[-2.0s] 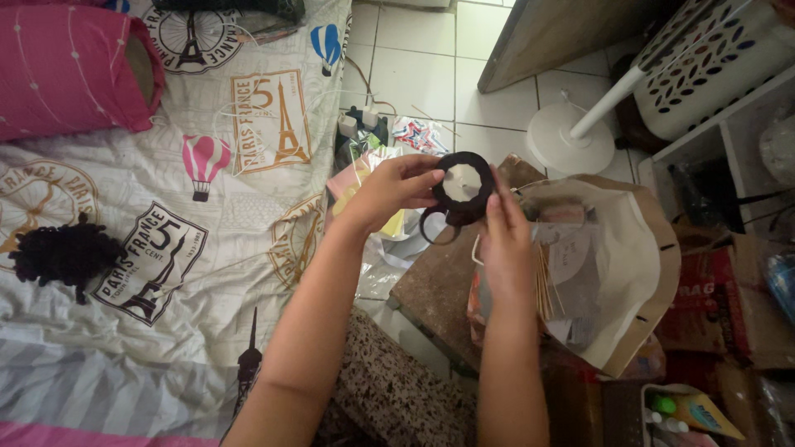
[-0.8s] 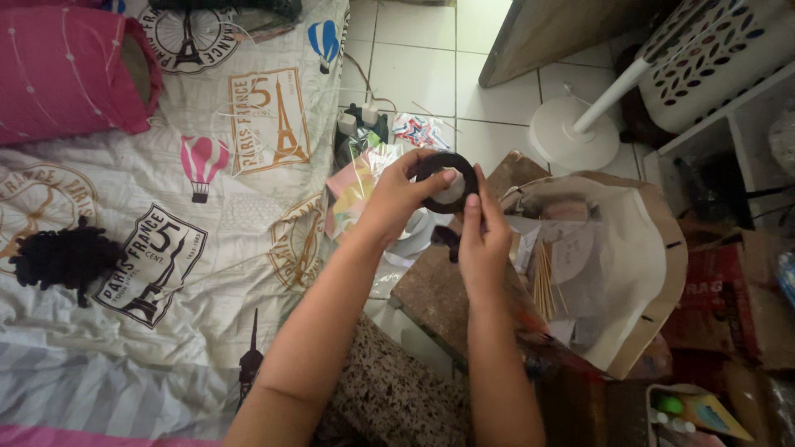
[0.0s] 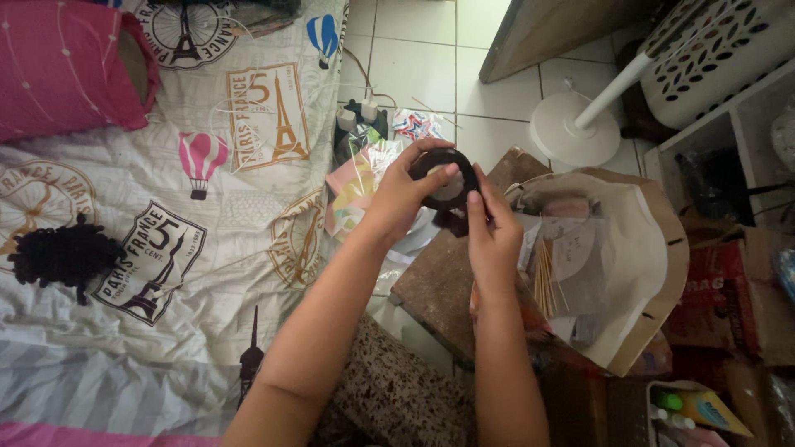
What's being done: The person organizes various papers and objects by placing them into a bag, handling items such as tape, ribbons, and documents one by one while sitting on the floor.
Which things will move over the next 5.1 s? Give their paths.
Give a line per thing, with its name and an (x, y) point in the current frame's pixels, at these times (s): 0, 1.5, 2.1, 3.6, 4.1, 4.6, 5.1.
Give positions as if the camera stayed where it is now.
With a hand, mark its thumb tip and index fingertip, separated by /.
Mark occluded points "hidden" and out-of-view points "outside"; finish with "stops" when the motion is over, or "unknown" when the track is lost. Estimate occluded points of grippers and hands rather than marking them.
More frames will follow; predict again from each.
black ribbon roll: (443, 180) (440, 164) (437, 182) (432, 183) (402, 140) (409, 147) (447, 162)
left hand: (456, 172)/(452, 148) (441, 155)/(439, 134) (420, 181)/(434, 143) (427, 186)/(439, 150) (387, 126)/(399, 117) (393, 131)/(407, 129) (428, 144)/(444, 139)
right hand: (472, 194)/(479, 168) (468, 197)/(478, 171) (466, 217)/(480, 205) (489, 217)/(505, 196) (521, 226)/(522, 217) (436, 224)/(435, 226) (469, 196)/(450, 208)

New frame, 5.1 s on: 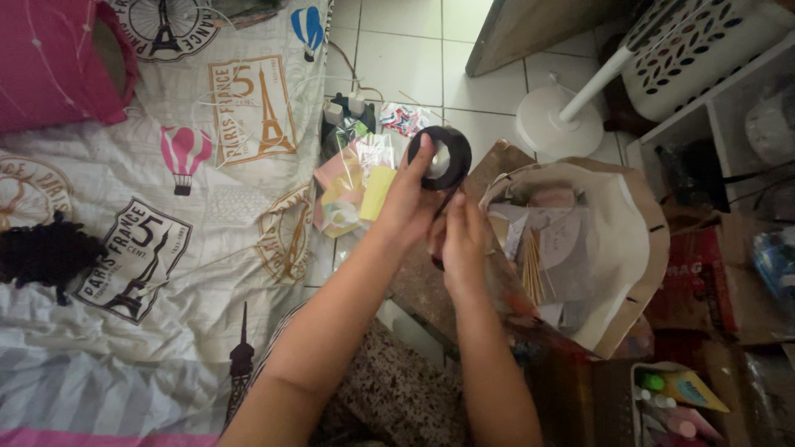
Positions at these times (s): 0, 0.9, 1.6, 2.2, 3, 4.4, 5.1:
black ribbon roll: (439, 158) (448, 180) (431, 186) (429, 175) (441, 214) (413, 171) (410, 170)
left hand: (420, 139)/(435, 135) (441, 173)/(456, 147) (439, 195)/(440, 168) (436, 185)/(431, 156) (432, 228)/(450, 194) (406, 186)/(409, 147) (401, 182)/(404, 141)
right hand: (461, 192)/(442, 204) (451, 206)/(456, 196) (467, 234)/(475, 225) (476, 215)/(476, 207) (456, 226)/(454, 209) (495, 208)/(489, 207) (488, 209)/(487, 205)

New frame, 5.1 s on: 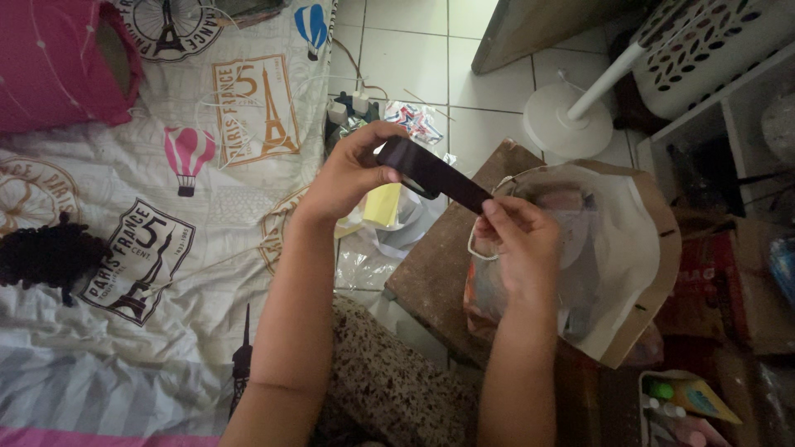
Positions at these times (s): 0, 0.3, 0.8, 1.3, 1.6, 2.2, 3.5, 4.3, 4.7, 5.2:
black ribbon roll: (411, 168) (414, 165) (414, 157) (415, 162) (438, 172) (458, 174) (490, 172) (475, 177) (585, 235) (519, 222)
left hand: (402, 180)/(405, 138) (394, 174)/(410, 139) (396, 162)/(412, 131) (398, 165)/(410, 131) (422, 175)/(444, 145) (446, 174)/(475, 158) (493, 188)/(487, 144) (475, 172)/(477, 148) (502, 201)/(508, 178) (508, 174)/(509, 160)
right hand: (492, 208)/(491, 203) (478, 212)/(476, 209) (471, 208)/(465, 204) (478, 205)/(474, 200) (479, 202)/(474, 199) (491, 200)/(501, 187) (495, 201)/(503, 189) (479, 210)/(492, 194) (588, 248)/(591, 224) (558, 207)/(569, 202)

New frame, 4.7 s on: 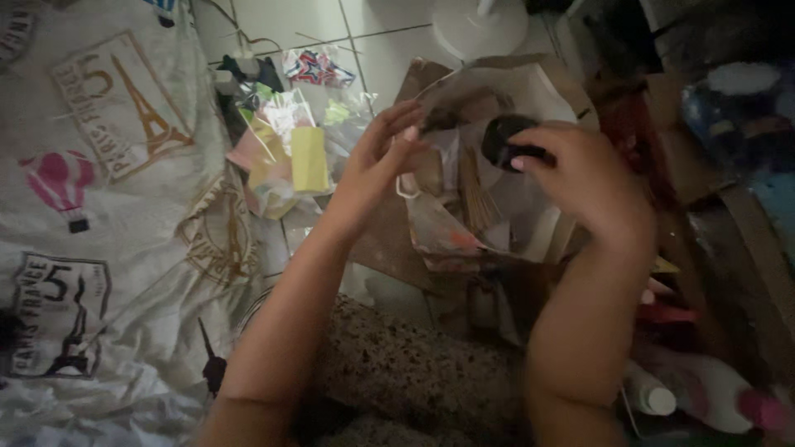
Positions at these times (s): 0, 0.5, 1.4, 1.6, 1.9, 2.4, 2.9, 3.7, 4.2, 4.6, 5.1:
black ribbon roll: (511, 143) (450, 145) (450, 145) (450, 145) (450, 145) (450, 145) (450, 145) (457, 129) (467, 133) (505, 152) (550, 139)
white satin ribbon: (340, 178) (340, 178) (340, 178) (340, 178) (297, 210) (279, 164) (311, 163) (371, 103) (404, 165) (398, 164) (461, 183)
left hand: (410, 133)/(413, 103) (417, 97)/(414, 80) (294, 206)/(261, 180) (288, 211)/(270, 190) (281, 221)/(283, 206) (215, 183)/(206, 167) (239, 174)/(243, 165) (351, 110)/(341, 83) (453, 88)/(466, 96) (459, 149)/(472, 140) (457, 140)/(449, 147)
right hand: (513, 157)/(512, 130) (483, 118)/(492, 109) (330, 104)/(336, 102) (311, 149)/(320, 153) (302, 207)/(297, 196) (309, 146)/(297, 131) (306, 147)/(286, 121) (460, 141)/(456, 129) (464, 153)/(464, 118) (503, 183)/(484, 122) (538, 164)/(564, 110)

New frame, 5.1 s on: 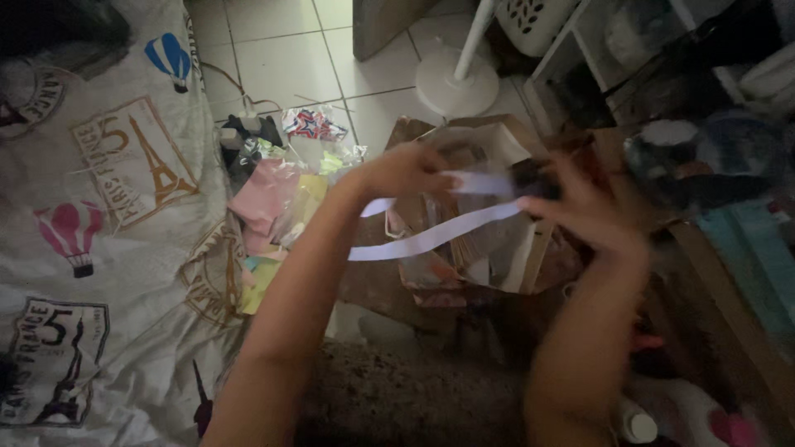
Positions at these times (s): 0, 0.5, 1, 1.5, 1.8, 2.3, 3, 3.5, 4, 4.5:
black ribbon roll: (534, 183) (533, 176) (526, 154) (675, 133) (683, 124) (477, 185) (487, 143) (475, 137) (489, 136) (489, 148)
white satin ribbon: (453, 226) (454, 208) (456, 212) (485, 204) (485, 193) (410, 211) (440, 210) (440, 208) (444, 211) (446, 213)
left hand: (449, 187)/(441, 193) (419, 159)/(427, 154) (436, 166)/(439, 158) (367, 138)/(365, 140) (330, 117)/(329, 120) (445, 166)/(443, 165) (457, 120)/(476, 121) (473, 125)/(495, 132) (478, 129)/(485, 102) (481, 148)/(488, 117)
right hand: (525, 208)/(545, 157) (526, 206)/(523, 149) (509, 184)/(524, 152) (630, 144)/(706, 140) (642, 141)/(727, 129) (463, 227)/(466, 161) (470, 174)/(501, 114) (470, 178)/(494, 108) (487, 133)/(503, 108) (508, 127)/(543, 83)

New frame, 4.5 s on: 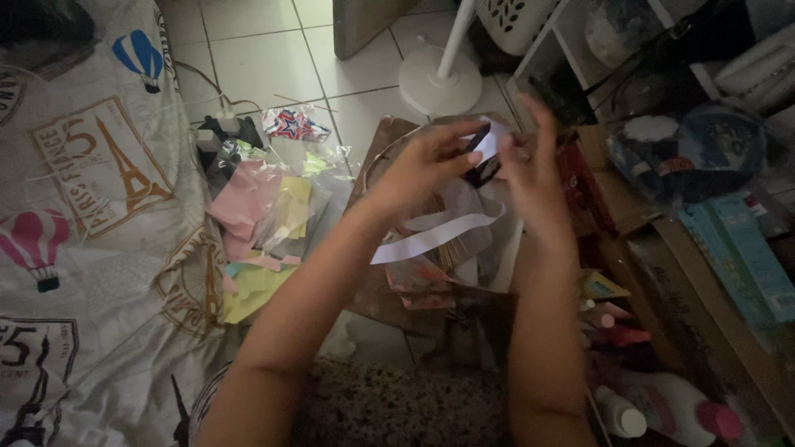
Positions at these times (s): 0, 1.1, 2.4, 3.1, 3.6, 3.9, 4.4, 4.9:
black ribbon roll: (482, 156) (465, 193) (485, 172) (491, 153) (480, 133) (475, 136) (466, 137) (470, 157)
white satin ribbon: (445, 233) (446, 233) (455, 232) (456, 235) (472, 225) (476, 208) (458, 195) (455, 194)
left hand: (473, 157)/(479, 124) (453, 141)/(470, 161) (450, 149)/(482, 128) (474, 190)/(489, 112) (477, 155)/(468, 97) (466, 145)/(469, 111) (441, 111)/(478, 124) (450, 118)/(480, 144)
right hand: (502, 136)/(535, 90) (526, 161)/(523, 160) (519, 168)/(508, 159) (496, 152)/(495, 157) (494, 149)/(489, 145) (477, 168)/(482, 154) (465, 182)/(506, 102) (453, 209)/(487, 120)

